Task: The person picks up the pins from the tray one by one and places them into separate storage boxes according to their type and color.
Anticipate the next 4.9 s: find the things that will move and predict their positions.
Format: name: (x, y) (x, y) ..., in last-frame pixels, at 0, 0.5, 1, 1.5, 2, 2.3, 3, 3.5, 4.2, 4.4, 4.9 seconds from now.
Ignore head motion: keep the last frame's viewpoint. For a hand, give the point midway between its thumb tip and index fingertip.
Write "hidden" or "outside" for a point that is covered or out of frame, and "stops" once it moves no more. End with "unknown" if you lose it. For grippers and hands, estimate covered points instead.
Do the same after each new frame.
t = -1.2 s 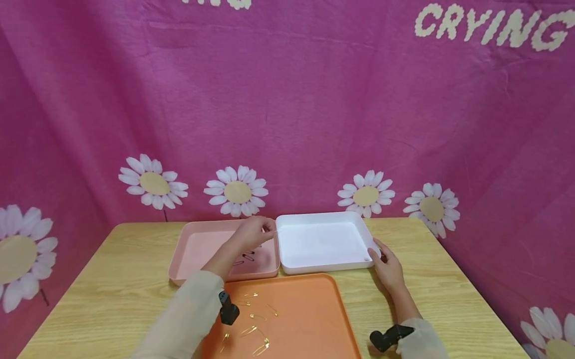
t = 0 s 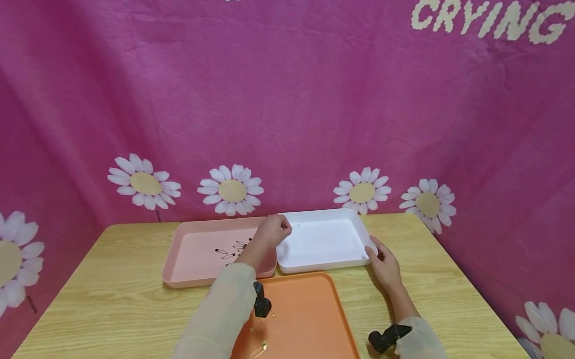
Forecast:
gold safety pin: (296, 226) (298, 229) (295, 233) (291, 236) stops
left hand: (293, 228) (296, 229) (298, 232) (298, 232) (296, 231) (290, 234) (271, 248) (250, 272) (231, 336) (227, 341) (219, 335)

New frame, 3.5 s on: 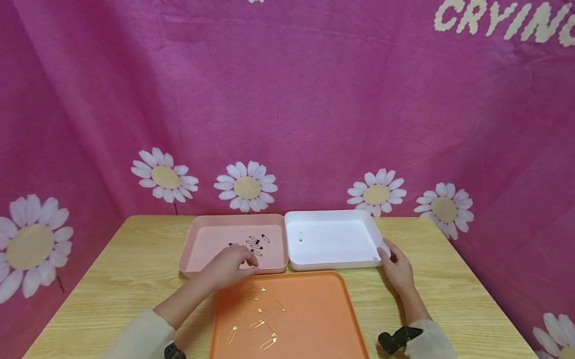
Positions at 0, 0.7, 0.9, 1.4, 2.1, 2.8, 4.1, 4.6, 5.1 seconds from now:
gold safety pin: (232, 334) hidden hidden hidden (230, 322) (236, 318) (279, 248) (297, 237) (305, 230)
left hand: (263, 267) (244, 328) (240, 333) (232, 326) (234, 319) (236, 312) (282, 246) (297, 236) (305, 231)

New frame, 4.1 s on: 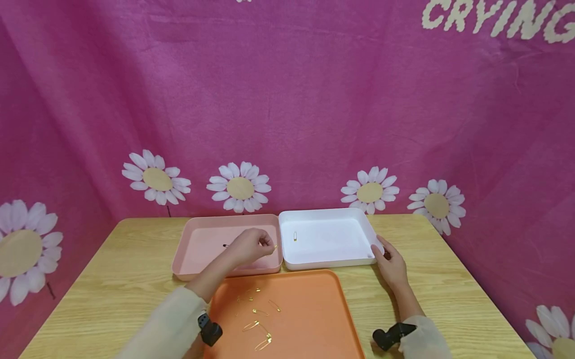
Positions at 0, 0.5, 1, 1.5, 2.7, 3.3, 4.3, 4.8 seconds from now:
gold safety pin: (272, 248) (290, 237) (298, 229) (299, 225) (304, 225) (308, 227) (305, 242) (305, 242)
left hand: (275, 246) (291, 236) (299, 231) (299, 227) (306, 227) (308, 229) (308, 232) (304, 239)

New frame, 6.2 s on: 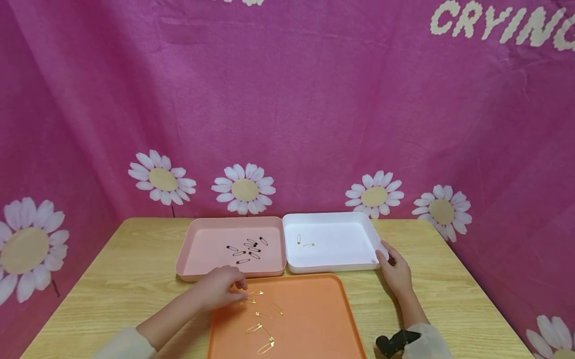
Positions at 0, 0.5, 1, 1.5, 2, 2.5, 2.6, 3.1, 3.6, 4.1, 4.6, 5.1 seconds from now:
gold safety pin: (241, 305) (241, 305) (241, 305) (240, 304) (239, 305) (239, 307) (240, 309) (242, 308) (253, 282) (276, 257) (293, 239) (305, 233)
left hand: (252, 288) (242, 298) (245, 299) (245, 301) (235, 304) (235, 304) (235, 304) (238, 299) (252, 271) (273, 250) (288, 238) (298, 234)

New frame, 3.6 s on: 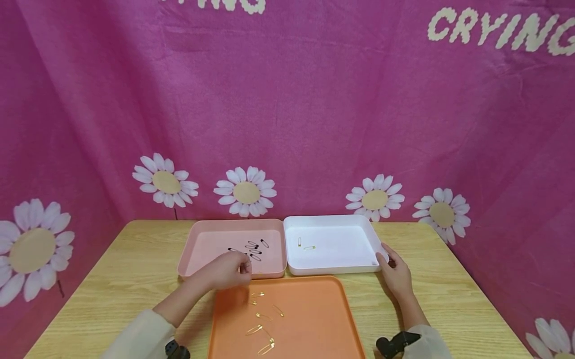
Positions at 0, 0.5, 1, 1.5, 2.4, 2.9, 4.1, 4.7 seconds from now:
gold safety pin: (254, 283) (277, 259) (294, 240) (305, 235) (311, 239) (316, 243) (315, 247) (311, 256)
left hand: (253, 272) (274, 252) (289, 240) (299, 236) (307, 241) (311, 244) (311, 248) (311, 241)

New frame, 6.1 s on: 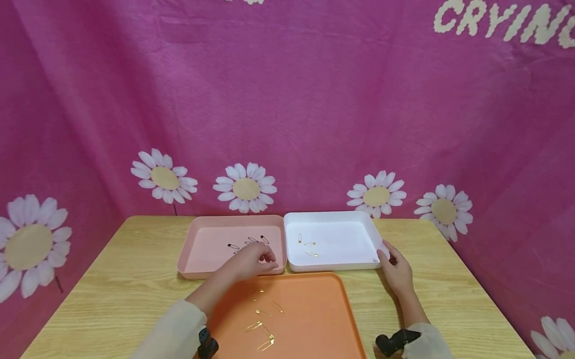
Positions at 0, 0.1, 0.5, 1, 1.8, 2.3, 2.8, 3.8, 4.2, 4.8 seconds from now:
gold safety pin: (252, 300) (252, 300) (252, 300) (252, 300) (252, 300) (252, 299) (252, 298) (285, 253) (300, 236) (314, 228)
left hand: (280, 262) (277, 264) (263, 275) (249, 290) (249, 291) (252, 291) (248, 292) (279, 252) (293, 237) (307, 230)

